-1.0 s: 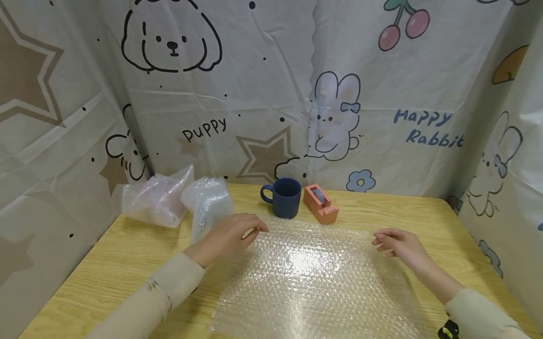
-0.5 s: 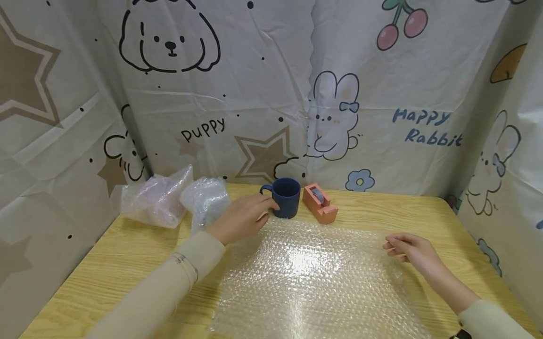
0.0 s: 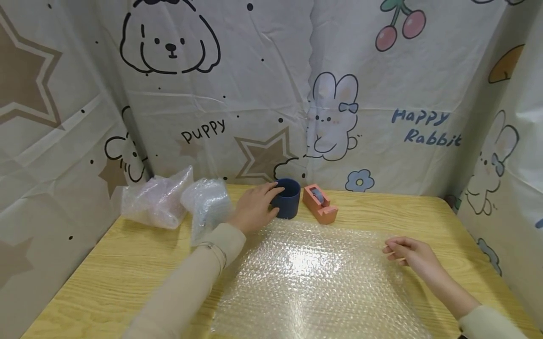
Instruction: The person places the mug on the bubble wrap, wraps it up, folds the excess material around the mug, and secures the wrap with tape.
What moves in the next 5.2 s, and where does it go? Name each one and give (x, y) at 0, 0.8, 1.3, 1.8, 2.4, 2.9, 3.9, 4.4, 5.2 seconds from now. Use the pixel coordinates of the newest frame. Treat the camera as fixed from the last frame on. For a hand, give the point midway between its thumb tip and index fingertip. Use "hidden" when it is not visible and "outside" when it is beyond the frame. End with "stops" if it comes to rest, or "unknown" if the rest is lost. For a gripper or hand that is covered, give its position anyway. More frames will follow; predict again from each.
dark blue mug: (287, 199) (288, 198) (288, 198) (289, 198) (300, 187) (308, 215) (330, 280) (329, 283) (325, 279)
left hand: (276, 197) (290, 192) (292, 191) (292, 191) (302, 184) (311, 214) (330, 280) (330, 283) (300, 259)
right hand: (377, 240) (365, 241) (364, 245) (364, 244) (366, 243) (369, 245) (371, 248) (368, 247) (340, 207)

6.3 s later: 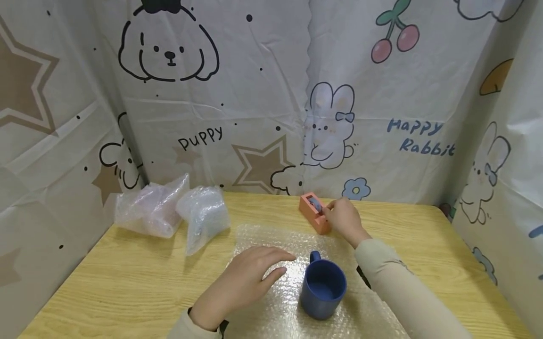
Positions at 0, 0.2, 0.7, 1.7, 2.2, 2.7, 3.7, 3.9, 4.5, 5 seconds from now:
small piece of clear tape: hidden hidden (330, 217) (333, 224) (331, 227) (331, 227) (336, 227) (343, 223) (346, 229) hidden
right hand: (318, 212) (318, 213) (329, 215) (328, 230) (325, 232) (325, 234) (329, 233) (331, 231) (337, 231) (368, 239)

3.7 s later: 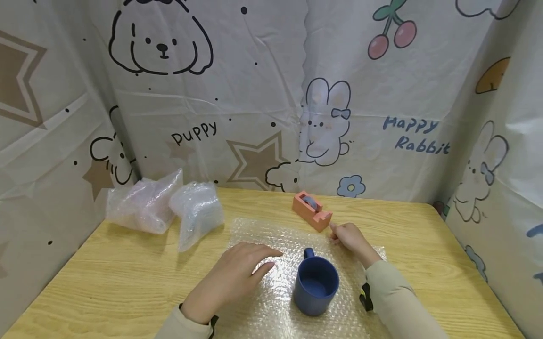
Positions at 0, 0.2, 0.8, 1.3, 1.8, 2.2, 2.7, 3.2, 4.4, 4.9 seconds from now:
clear bubble wrap sheet: (303, 285) (303, 285) (303, 285) (303, 285) (304, 286) (304, 287) (306, 287) (296, 288) (279, 289) (279, 289)
small piece of clear tape: (331, 224) (337, 220) (340, 226) hidden hidden hidden (376, 241) (337, 239) hidden hidden
right hand: (323, 230) (325, 229) (332, 228) (362, 237) (372, 249) (376, 251) (371, 245) (334, 247) (311, 282) (310, 284)

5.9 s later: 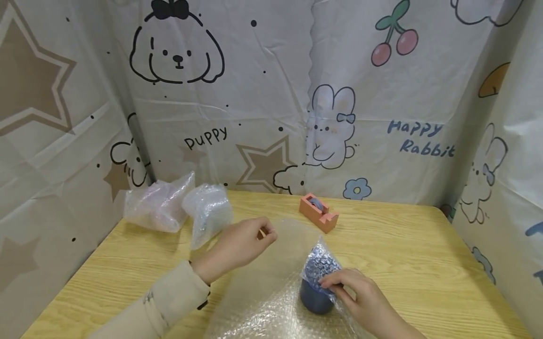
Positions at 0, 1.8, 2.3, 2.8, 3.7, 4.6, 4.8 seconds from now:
clear bubble wrap sheet: (293, 285) (316, 296) (318, 298) (319, 298) (320, 294) (319, 289) (318, 289)
left hand: (270, 235) (317, 283) (318, 282) (320, 284) (319, 281) (310, 288) (304, 294)

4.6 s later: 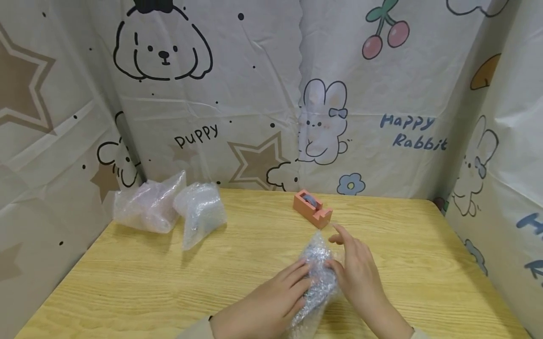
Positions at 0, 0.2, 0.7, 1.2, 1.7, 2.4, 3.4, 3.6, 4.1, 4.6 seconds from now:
small piece of clear tape: (332, 225) (327, 226) (328, 233) hidden hidden hidden hidden (346, 235) (348, 233) (347, 244)
left hand: (303, 286) (297, 293) outside outside outside (295, 290) (315, 239) (316, 241) (318, 255) (318, 266)
right hand: (321, 242) (320, 244) (320, 246) (325, 255) (322, 261) (322, 259) (323, 258) (327, 257) (329, 258) (340, 239)

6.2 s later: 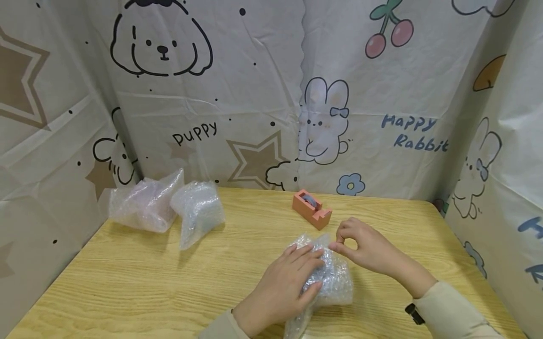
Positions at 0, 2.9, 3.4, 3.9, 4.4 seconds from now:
dark blue mug: (318, 281) (320, 279) (319, 275) (309, 267) (286, 249)
clear bubble wrap sheet: (320, 282) (320, 280) (319, 276) (308, 274) (285, 256)
left hand: (316, 269) (324, 269) (318, 262) (307, 250) (289, 228)
right hand: (326, 246) (317, 264) unknown

